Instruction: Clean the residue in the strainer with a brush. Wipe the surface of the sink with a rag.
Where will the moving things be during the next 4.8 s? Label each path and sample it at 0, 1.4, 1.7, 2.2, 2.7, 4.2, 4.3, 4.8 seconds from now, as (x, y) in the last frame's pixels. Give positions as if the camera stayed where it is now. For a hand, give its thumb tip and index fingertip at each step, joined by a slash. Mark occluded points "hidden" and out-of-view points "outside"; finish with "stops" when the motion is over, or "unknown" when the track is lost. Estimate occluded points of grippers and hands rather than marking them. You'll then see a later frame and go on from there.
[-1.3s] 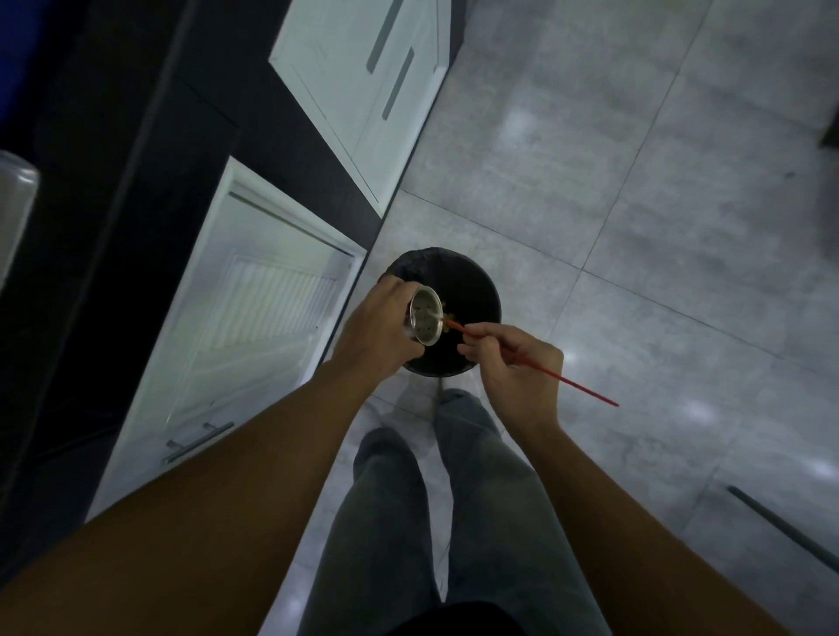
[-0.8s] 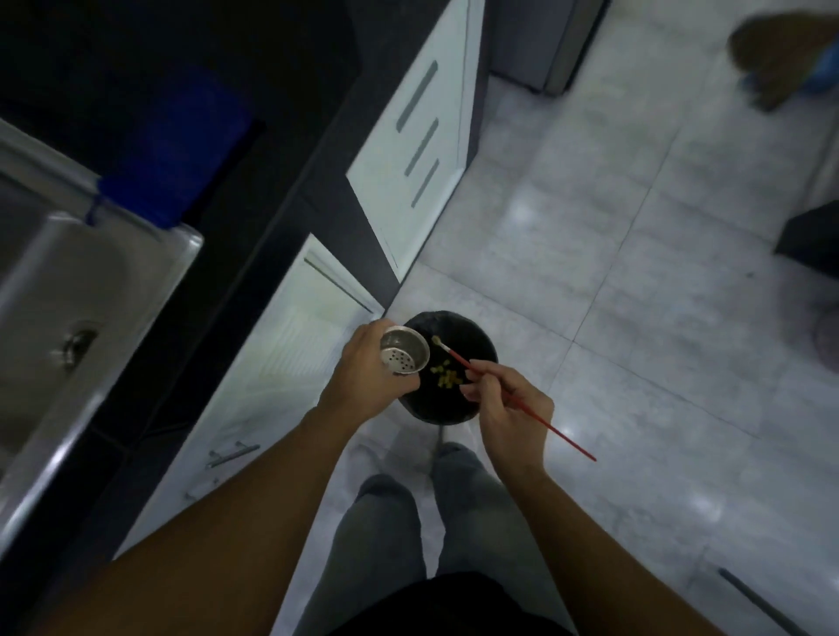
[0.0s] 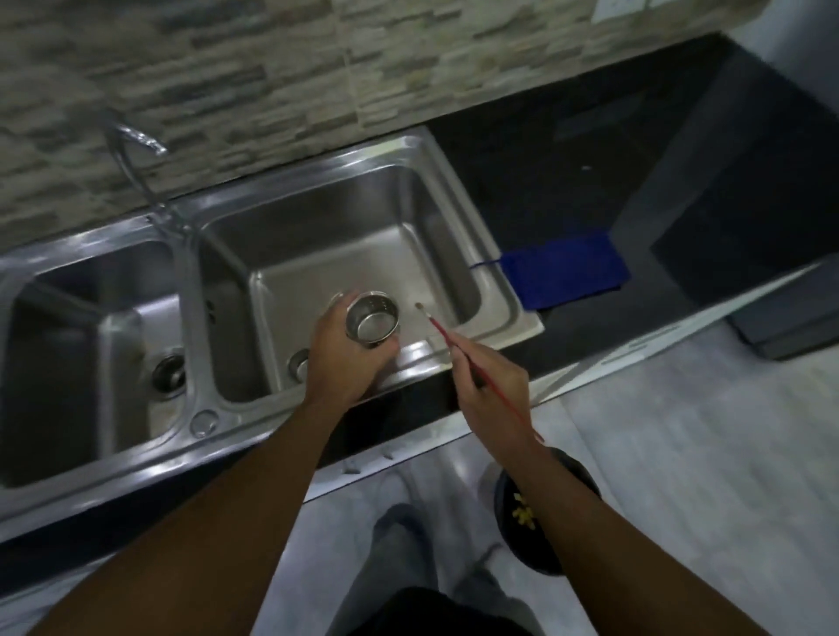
round metal sink strainer: (372, 320) (380, 355) (379, 343) (372, 350) stops
thin red paintbrush: (480, 372) (416, 334) (446, 288) (479, 178) (480, 192) stops
blue rag: (564, 270) (564, 270) (564, 270) (564, 270) (564, 270) (550, 264) (552, 263) (528, 268)
left hand: (397, 338)/(366, 293) (385, 355)/(358, 320) (374, 321)/(364, 304) (487, 280)/(466, 252) (490, 283)/(468, 257) (529, 270)/(529, 257) (526, 273)/(529, 258) (451, 286)/(446, 263)
right hand: (459, 350)/(449, 336) (404, 318)/(399, 319) (430, 268)/(420, 255) (475, 179)/(471, 164) (490, 208)/(467, 168) (546, 286)/(549, 241) (542, 285)/(536, 238) (540, 285)/(507, 242)

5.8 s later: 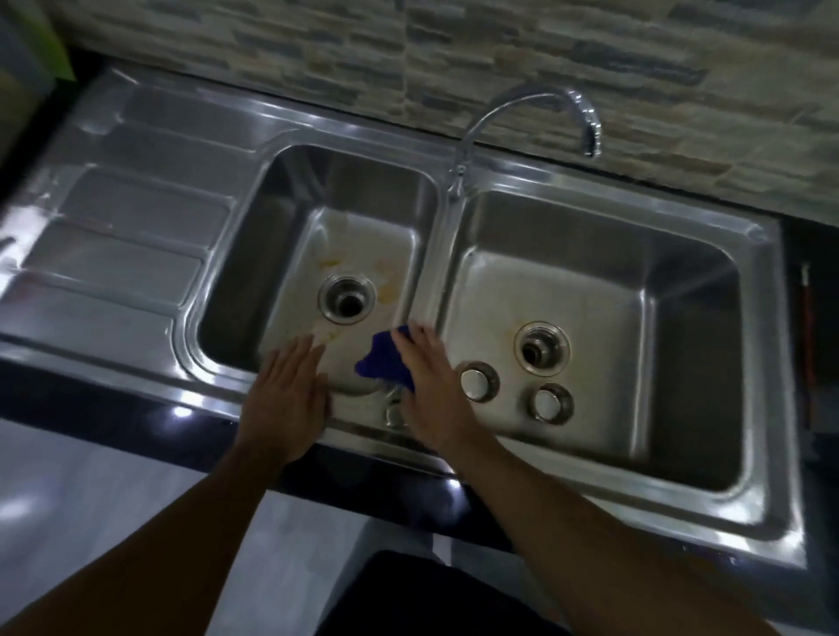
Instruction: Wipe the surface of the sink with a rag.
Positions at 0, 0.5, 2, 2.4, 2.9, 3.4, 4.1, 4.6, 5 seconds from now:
blue rag: (391, 358) (423, 245) (372, 144) (308, 147) (408, 175) (403, 179) (209, 286) (203, 326) (316, 401)
left hand: (327, 376)/(323, 351) (329, 376)/(329, 345) (225, 256)/(216, 228) (234, 262)/(216, 230) (233, 262)/(216, 228) (214, 257)/(213, 227) (153, 292)/(148, 249) (147, 287)/(150, 250) (177, 280)/(175, 249)
right hand: (408, 388)/(401, 331) (419, 261)/(418, 221) (390, 164)/(386, 131) (306, 178)/(269, 117) (405, 204)/(392, 145) (381, 193)/(392, 144) (242, 312)/(198, 270) (233, 334)/(183, 311) (329, 421)/(296, 397)

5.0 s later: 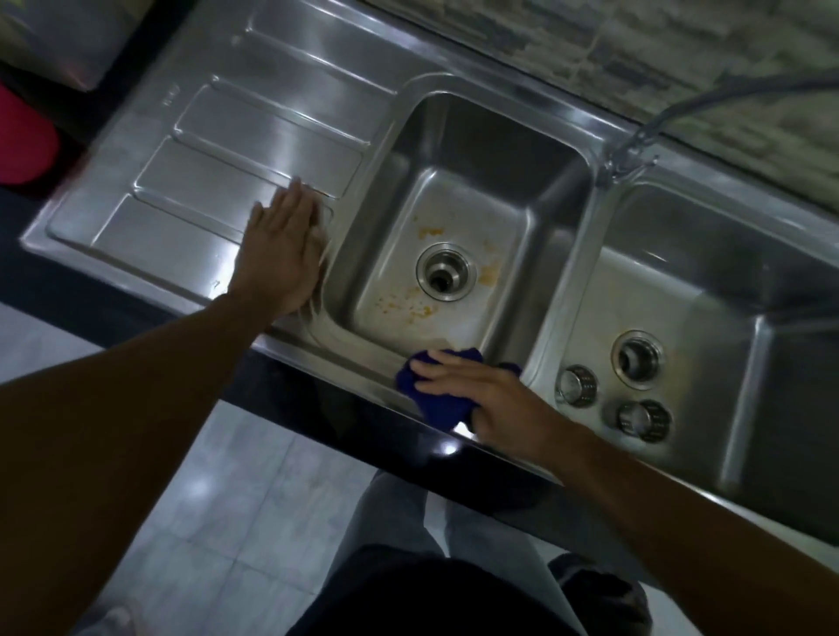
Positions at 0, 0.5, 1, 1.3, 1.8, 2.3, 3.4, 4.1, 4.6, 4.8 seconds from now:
blue rag: (446, 387) (503, 313) (471, 234) (428, 184) (402, 231) (426, 310) (450, 212) (493, 246) (413, 259) (418, 267)
left hand: (314, 230)/(307, 193) (340, 237)/(329, 201) (368, 154)/(365, 120) stops
right hand: (461, 411)/(429, 380) (519, 341)/(485, 302) (490, 235)/(480, 205) (428, 203)/(437, 169) (411, 259)/(412, 226) (378, 336)/(363, 311) (436, 220)/(439, 191) (457, 252)/(487, 231) (403, 301)/(382, 267) (400, 293)/(376, 268)

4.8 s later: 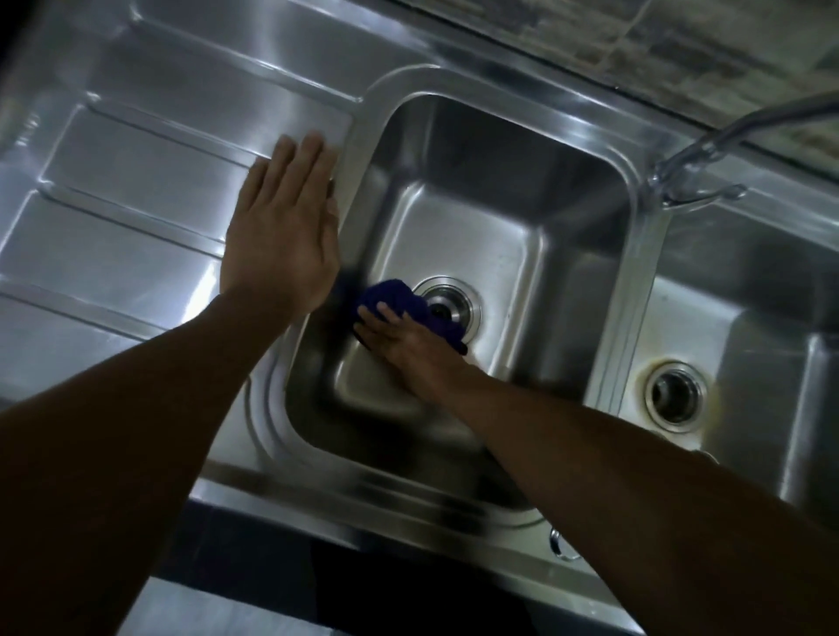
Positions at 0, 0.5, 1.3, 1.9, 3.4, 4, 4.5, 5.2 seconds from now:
blue rag: (409, 315) (451, 427) (474, 335) (652, 425) (611, 316) (771, 350) (708, 324) (699, 331)
left hand: (330, 199)/(324, 145) (328, 200)/(323, 146) (326, 199)/(321, 148) (505, 312)/(495, 258) (669, 342)/(640, 279) (640, 340)/(635, 280) (638, 342)/(634, 281) (646, 339)/(641, 283)
right hand: (388, 350)/(357, 320) (453, 417)/(451, 415) (464, 370)/(448, 334) (660, 438)/(685, 361) (590, 344)/(598, 302) (731, 347)/(770, 334) (687, 359)/(703, 317) (688, 372)/(688, 325)

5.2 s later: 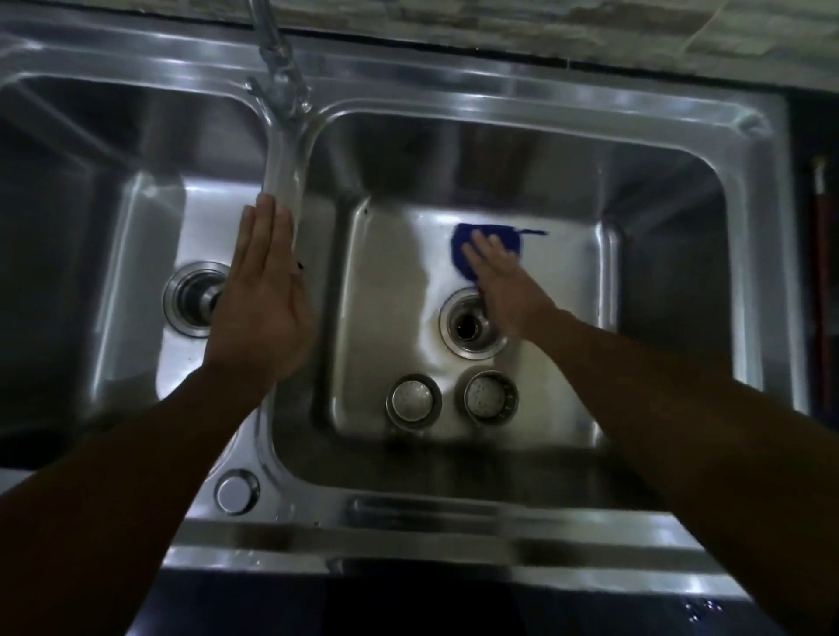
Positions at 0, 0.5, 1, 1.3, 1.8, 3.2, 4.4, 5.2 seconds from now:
round metal sink strainer: (489, 396) (489, 396) (489, 396) (489, 396) (508, 383) (542, 259) stops
blue rag: (485, 250) (581, 293) (542, 350) (541, 370) (547, 359) (526, 347) (498, 334) (542, 389)
left hand: (292, 266)/(274, 210) (286, 268)/(271, 210) (290, 273)/(271, 207) (463, 386)/(489, 318) (505, 422)/(513, 353) (501, 249)/(482, 196) (322, 245)/(323, 191) (326, 242)/(325, 192)
right hand: (489, 295)/(473, 247) (558, 336)/(567, 283) (554, 393)/(526, 346) (571, 409)/(529, 364) (557, 399)/(526, 357) (533, 391)/(498, 352) (498, 373)/(485, 327) (568, 410)/(537, 407)

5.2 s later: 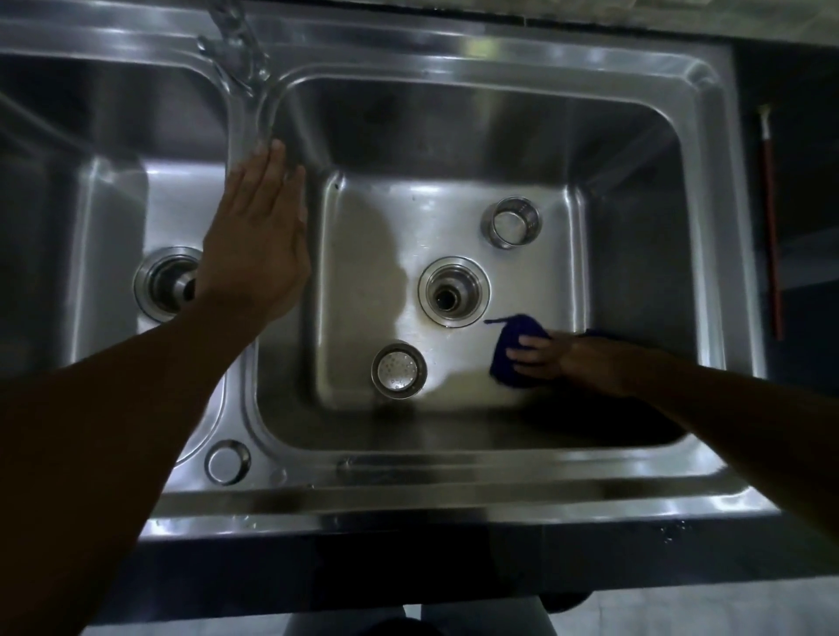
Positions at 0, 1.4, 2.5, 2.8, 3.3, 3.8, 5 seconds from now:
round metal sink strainer: (399, 371) (400, 353) (330, 228) (331, 239) (372, 221) (378, 217) (348, 215)
blue rag: (522, 350) (475, 325) (390, 275) (355, 339) (426, 312) (410, 338) (348, 394)
left hand: (296, 211)/(292, 160) (400, 391)/(398, 326) (347, 261)/(318, 188) (349, 268)/(312, 199) (389, 244)/(356, 186) (399, 238)/(362, 182) (267, 238)/(265, 177)
right hand: (547, 368)/(518, 368) (491, 355)/(444, 329) (417, 320)/(376, 291) (366, 378)/(329, 368) (443, 353)/(396, 327) (420, 377)/(387, 356) (362, 403)/(331, 398)

